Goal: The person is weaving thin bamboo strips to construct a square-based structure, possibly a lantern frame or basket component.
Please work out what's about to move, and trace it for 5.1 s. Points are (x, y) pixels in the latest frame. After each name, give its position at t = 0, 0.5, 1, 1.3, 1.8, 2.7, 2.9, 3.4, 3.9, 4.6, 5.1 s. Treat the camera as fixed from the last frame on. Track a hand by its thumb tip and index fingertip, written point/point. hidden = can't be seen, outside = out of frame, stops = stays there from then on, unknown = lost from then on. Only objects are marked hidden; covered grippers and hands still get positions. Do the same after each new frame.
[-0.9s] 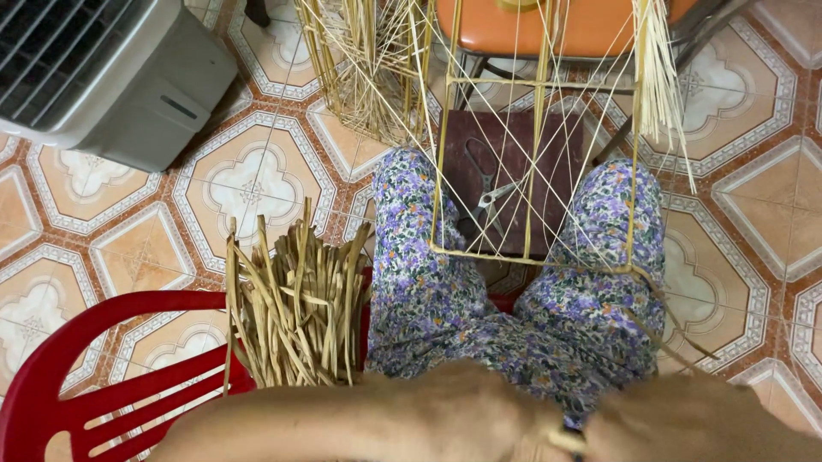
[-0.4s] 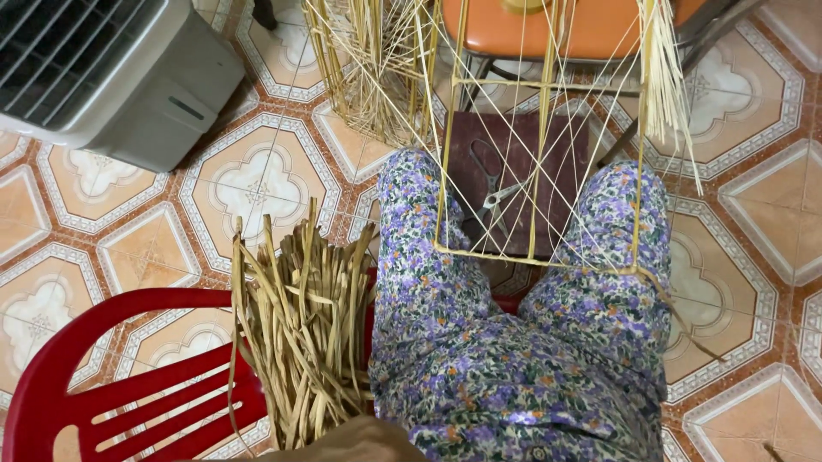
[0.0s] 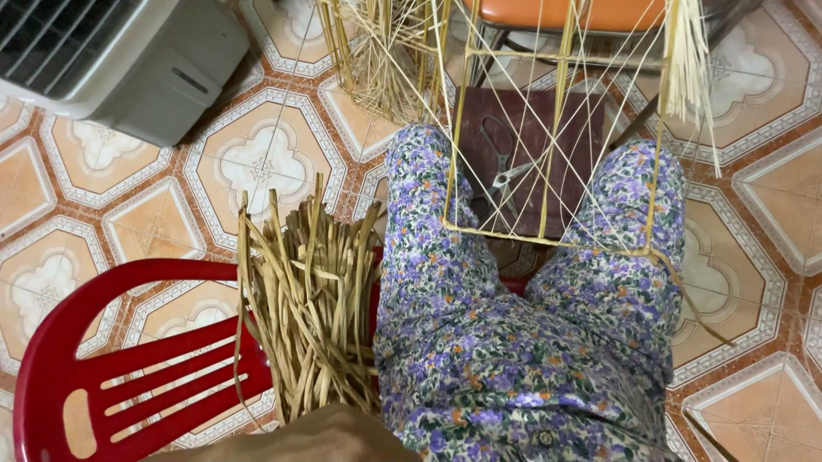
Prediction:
rectangular basket frame with string lattice: (560, 96) (560, 96) (566, 127) (566, 128) (557, 123) (571, 136) (570, 132) (561, 135) (557, 130) stops
flat tan dried reed strip: (529, 317) (507, 261) (475, 211) (477, 199) (472, 209) (461, 208) (475, 223) (464, 224) (466, 229) (472, 228) (481, 226)

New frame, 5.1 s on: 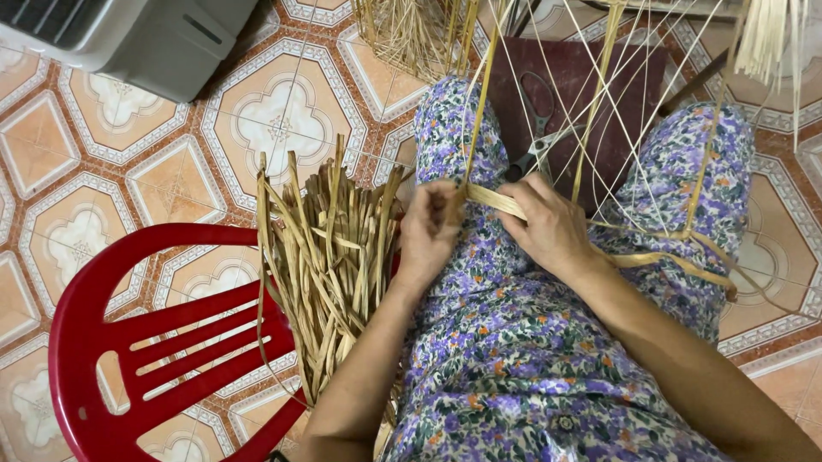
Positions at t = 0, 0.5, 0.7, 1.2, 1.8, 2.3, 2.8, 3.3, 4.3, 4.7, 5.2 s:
rectangular basket frame with string lattice: (600, 83) (610, 93) (612, 92) (610, 95) (602, 94) (603, 93) (591, 100) (596, 95) (600, 91) stops
flat tan dried reed strip: (503, 204) (526, 234) (539, 235) (529, 233) (509, 222) (511, 221) (509, 246) (503, 251) (527, 247) (523, 246) (536, 241)
left hand: (452, 201)/(448, 189) (493, 209)/(495, 201) (493, 206)/(497, 200) (485, 210)/(486, 197) (440, 184)/(446, 187) (442, 187)/(455, 195) (467, 210)/(466, 201) (476, 220)/(472, 208) (470, 217)/(463, 211) (477, 220)/(471, 216) (479, 216)/(487, 208)
right hand: (497, 215)/(505, 196) (549, 253)/(548, 246) (568, 233)/(565, 225) (528, 256)/(546, 234) (525, 242)/(532, 232) (527, 240)/(532, 233) (526, 242)/(536, 221) (488, 214)/(490, 198) (467, 201)/(453, 195) (490, 183)/(491, 186) (532, 181)/(531, 176)

